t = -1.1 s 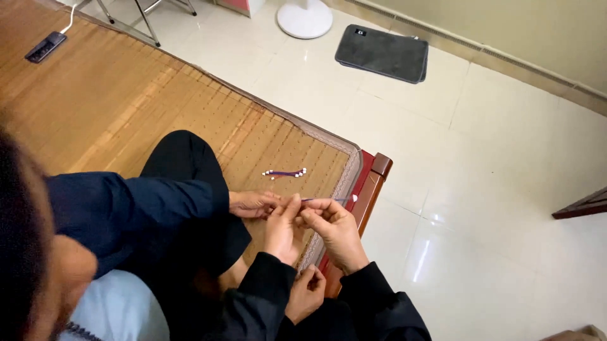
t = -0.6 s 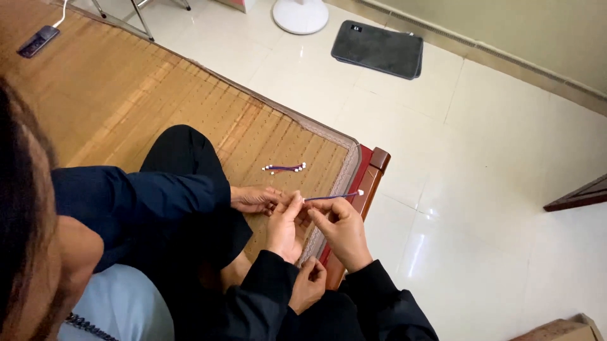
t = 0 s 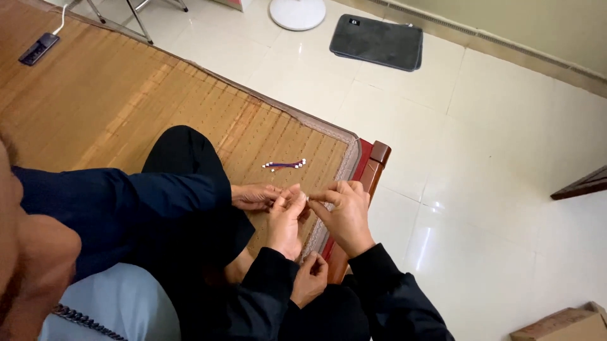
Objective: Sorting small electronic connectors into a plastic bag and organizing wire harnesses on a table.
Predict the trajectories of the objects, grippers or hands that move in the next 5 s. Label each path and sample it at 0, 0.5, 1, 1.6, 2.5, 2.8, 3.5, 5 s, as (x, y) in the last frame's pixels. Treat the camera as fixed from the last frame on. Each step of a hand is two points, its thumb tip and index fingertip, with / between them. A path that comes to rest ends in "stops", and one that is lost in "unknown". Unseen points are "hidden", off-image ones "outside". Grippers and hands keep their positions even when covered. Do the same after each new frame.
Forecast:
purple wire harness with white connectors: (315, 199) (323, 205) (323, 203) (318, 206) (322, 200) (317, 197) (306, 200) (299, 200)
left hand: (304, 194)/(298, 187) (306, 198)/(300, 190) (306, 198)/(300, 190) (304, 196)/(296, 187) (307, 193)/(302, 186) (303, 190)/(297, 182) (295, 194)/(290, 186) (290, 193)/(284, 188)
right hand: (311, 204)/(311, 200) (311, 209)/(311, 204) (308, 207)/(309, 199) (312, 208)/(310, 204) (311, 202)/(312, 192) (307, 200)/(310, 192) (296, 205)/(298, 196) (294, 205)/(295, 196)

